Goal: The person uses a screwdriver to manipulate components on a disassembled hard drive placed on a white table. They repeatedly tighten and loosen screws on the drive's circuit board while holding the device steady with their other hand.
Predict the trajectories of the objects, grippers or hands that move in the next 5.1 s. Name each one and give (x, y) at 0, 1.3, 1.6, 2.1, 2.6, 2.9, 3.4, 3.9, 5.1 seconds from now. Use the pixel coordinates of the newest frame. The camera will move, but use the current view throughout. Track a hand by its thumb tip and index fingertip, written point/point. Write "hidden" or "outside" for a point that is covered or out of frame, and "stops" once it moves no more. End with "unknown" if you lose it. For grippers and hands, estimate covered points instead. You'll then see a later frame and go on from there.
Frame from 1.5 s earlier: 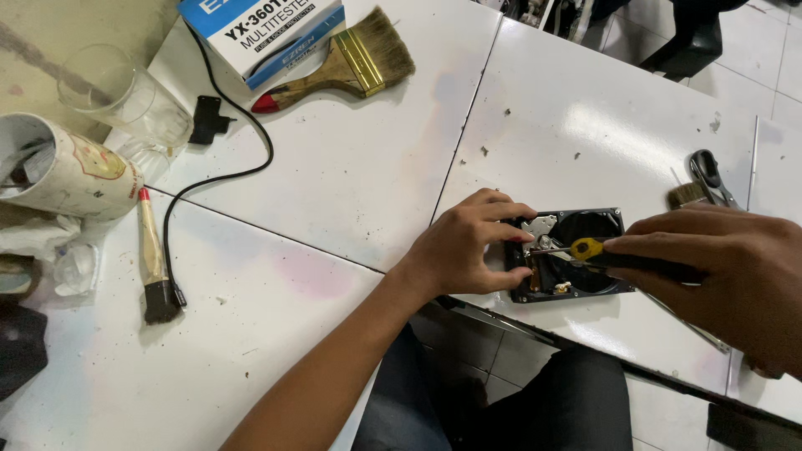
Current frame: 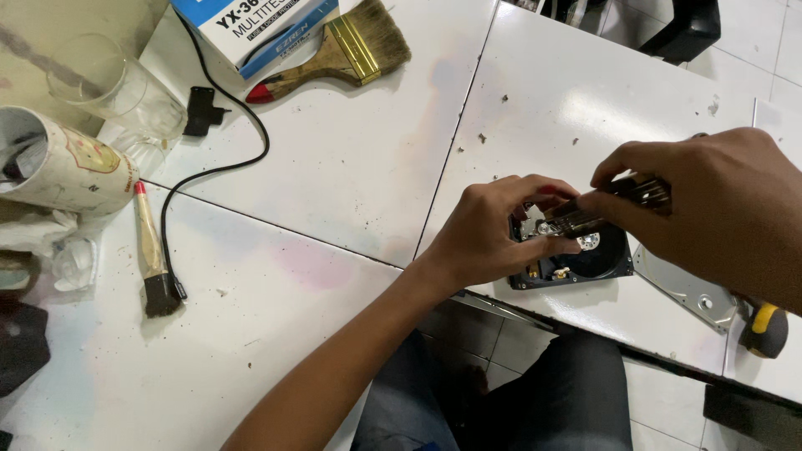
left hand: (579, 251)/(575, 198) (591, 261)/(585, 192) (538, 246)/(543, 231) (533, 242)/(537, 232) (540, 238)/(543, 226) (544, 238)/(547, 226) (544, 237)/(551, 222) (529, 266)/(553, 226) (535, 268)/(549, 216)
right hand: (583, 200)/(608, 193) (586, 217)/(592, 186) (594, 233)/(591, 204) (589, 234)/(577, 212) (595, 208)/(592, 195) (595, 220)/(595, 199) (598, 181)/(621, 161) (611, 219)/(607, 197) (582, 204)/(593, 148)

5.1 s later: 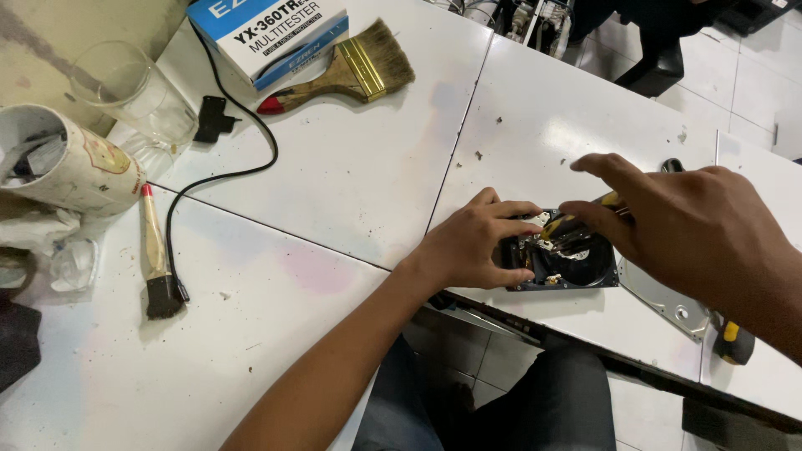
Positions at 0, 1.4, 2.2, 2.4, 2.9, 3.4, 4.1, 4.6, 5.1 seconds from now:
black and yellow folding screwdriver set: (597, 219) (591, 236) (592, 238) (595, 243) (596, 257) (604, 240) (598, 234) (595, 232) (587, 226)
left hand: (529, 279)/(541, 232) (525, 304)/(545, 218) stops
right hand: (575, 218)/(583, 169) (610, 255)/(572, 233) (583, 193)/(637, 210) (585, 227)/(580, 213) (601, 294)/(569, 251) (607, 260)/(589, 219) (637, 258)/(592, 223) (566, 236)/(592, 210) (579, 235)/(586, 205)

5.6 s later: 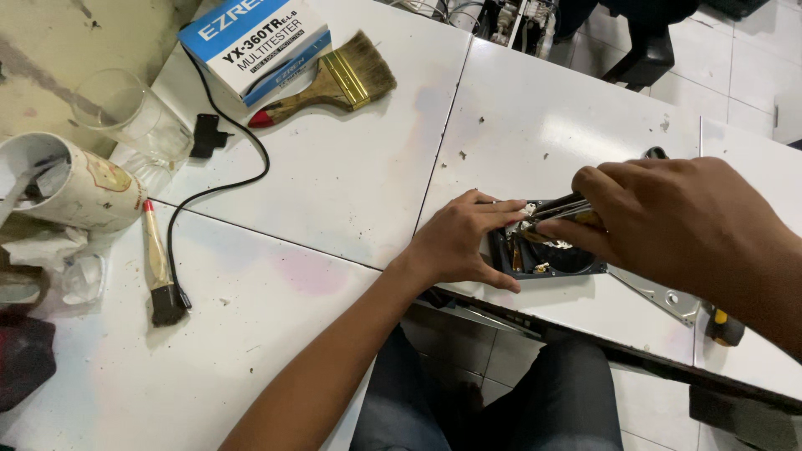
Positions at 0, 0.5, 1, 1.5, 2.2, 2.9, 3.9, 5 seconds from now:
black and yellow folding screwdriver set: (570, 213) (564, 213) (581, 215) (575, 207) (577, 214) (563, 203) (569, 229) (556, 206)
right hand: (551, 236)/(611, 209) (567, 247)/(559, 193) (601, 245)/(567, 201) (558, 214)/(556, 174) (576, 235)/(575, 213) (551, 212)/(580, 200) (561, 247)/(569, 231) (547, 194)/(592, 197)

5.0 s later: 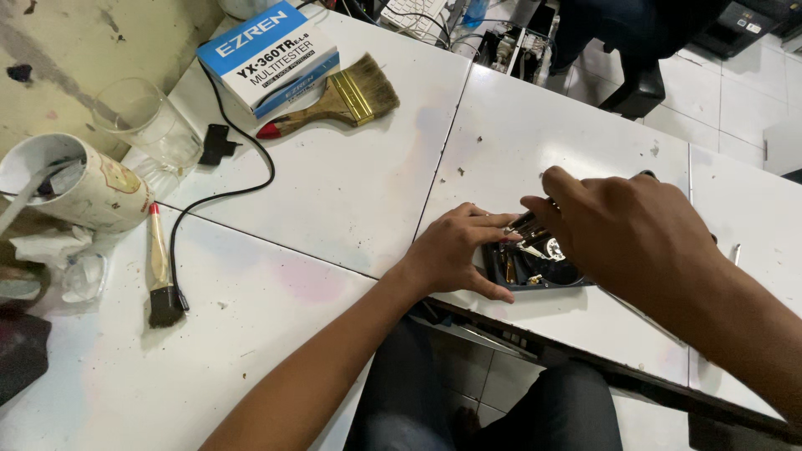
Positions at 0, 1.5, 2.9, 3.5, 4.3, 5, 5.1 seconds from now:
black and yellow folding screwdriver set: (546, 219) (564, 228) (548, 232) (557, 219) (550, 242) stops
left hand: (508, 301)/(519, 239) (508, 301)/(517, 241) (508, 303)/(501, 253) (509, 302)/(508, 252) (509, 302)/(512, 242) (508, 301)/(518, 226) (510, 302)/(517, 223)
right hand: (538, 208)/(580, 211) (570, 271)/(559, 211) (569, 264)/(541, 215) (587, 239)/(552, 200) (542, 219)/(574, 210) (554, 269)/(578, 234) (525, 260)/(581, 237)

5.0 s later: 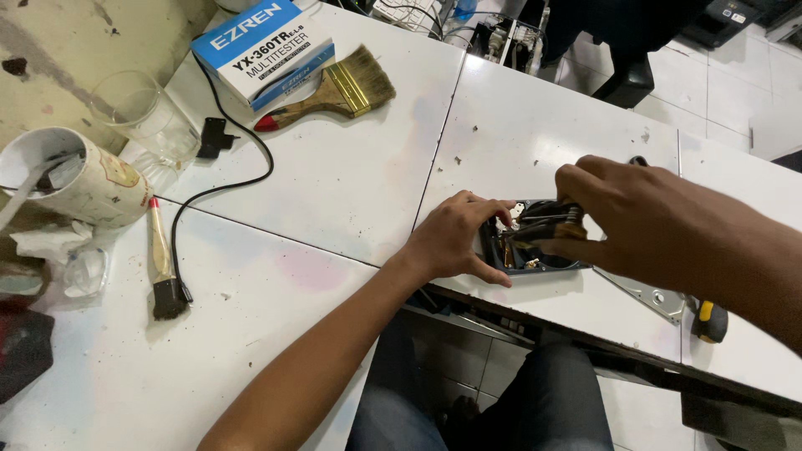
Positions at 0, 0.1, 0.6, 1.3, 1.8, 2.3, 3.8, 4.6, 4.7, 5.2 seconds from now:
black and yellow folding screwdriver set: (551, 227) (552, 224) (533, 205) (556, 209) (551, 211) (544, 216) (547, 224) (531, 221) (539, 211) (559, 213)
left hand: (507, 285)/(515, 212) (509, 286)/(515, 209) (508, 287)/(520, 208) (507, 286)/(506, 217) (506, 286)/(507, 217) (508, 287)/(507, 218) (510, 287)/(507, 215) (512, 290)/(505, 219) (511, 291)/(505, 221) (514, 284)/(504, 231)
right hand: (552, 250)/(574, 216) (523, 243)/(578, 219) (530, 188)/(539, 143) (578, 232)/(568, 190) (556, 234)/(559, 200) (548, 193)/(586, 199) (603, 244)/(559, 218) (530, 200)/(540, 192) (543, 181)/(582, 196) (557, 229)/(554, 209)

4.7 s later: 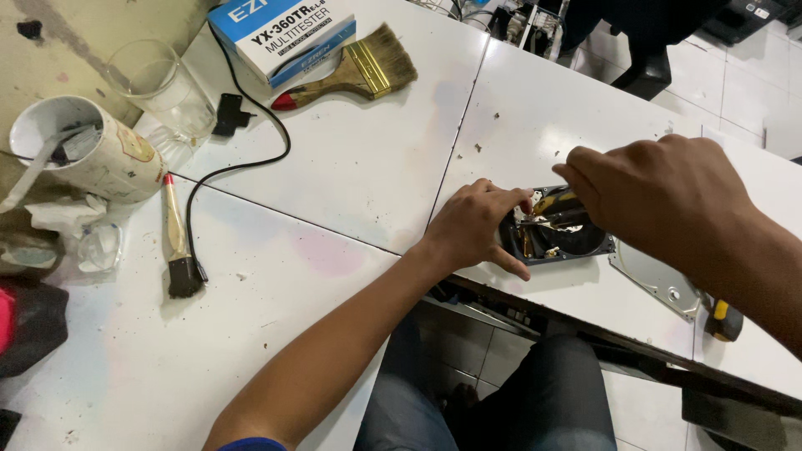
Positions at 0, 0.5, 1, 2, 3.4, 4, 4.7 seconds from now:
black and yellow folding screwdriver set: (564, 202) (585, 204) (582, 188) (586, 200) (570, 203) (568, 200) (574, 206)
left hand: (528, 282)/(525, 211) (532, 275)/(524, 221) (533, 221)/(527, 218) (529, 229)/(528, 222) (530, 289)/(537, 178) (532, 282)/(533, 184) (530, 281)/(530, 185)
right hand: (571, 171)/(610, 188) (583, 221)/(579, 201) (578, 197)/(579, 188) (594, 226)/(577, 192) (603, 207)/(557, 203) (573, 192)/(565, 187) (559, 223)/(561, 196)

